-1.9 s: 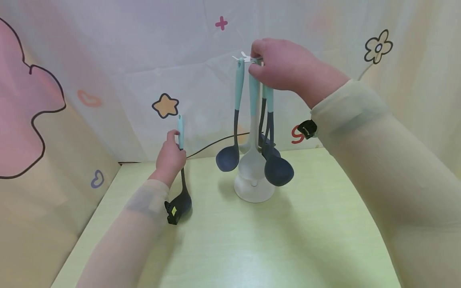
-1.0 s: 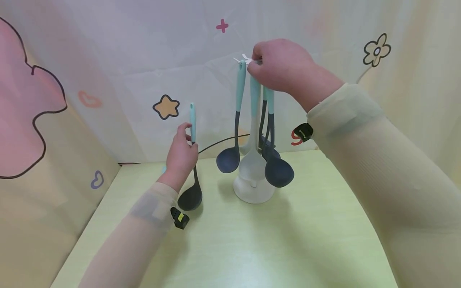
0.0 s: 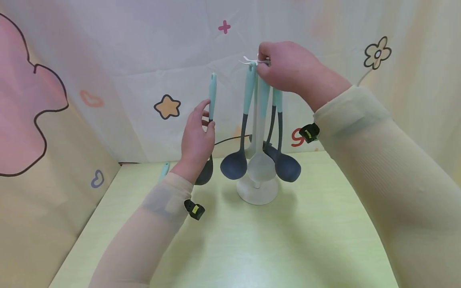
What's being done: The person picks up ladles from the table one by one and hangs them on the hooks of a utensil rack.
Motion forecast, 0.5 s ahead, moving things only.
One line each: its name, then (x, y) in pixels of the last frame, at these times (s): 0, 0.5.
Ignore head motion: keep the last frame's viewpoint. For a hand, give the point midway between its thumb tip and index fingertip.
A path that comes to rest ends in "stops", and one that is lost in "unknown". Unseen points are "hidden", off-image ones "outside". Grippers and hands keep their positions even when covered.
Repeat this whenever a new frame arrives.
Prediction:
dark ladle with mint handle: (210, 128) (221, 118)
left hand: (214, 113) (224, 106)

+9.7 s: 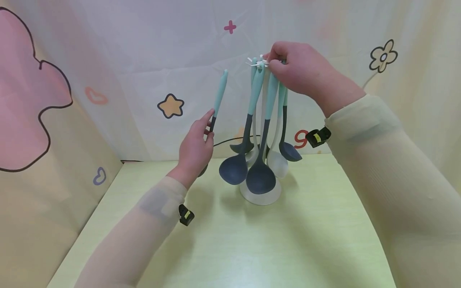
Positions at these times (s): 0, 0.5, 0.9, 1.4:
dark utensil with mint handle: (212, 126) (223, 118) (226, 117) hidden
left hand: (216, 123) (226, 116) (230, 116) unknown

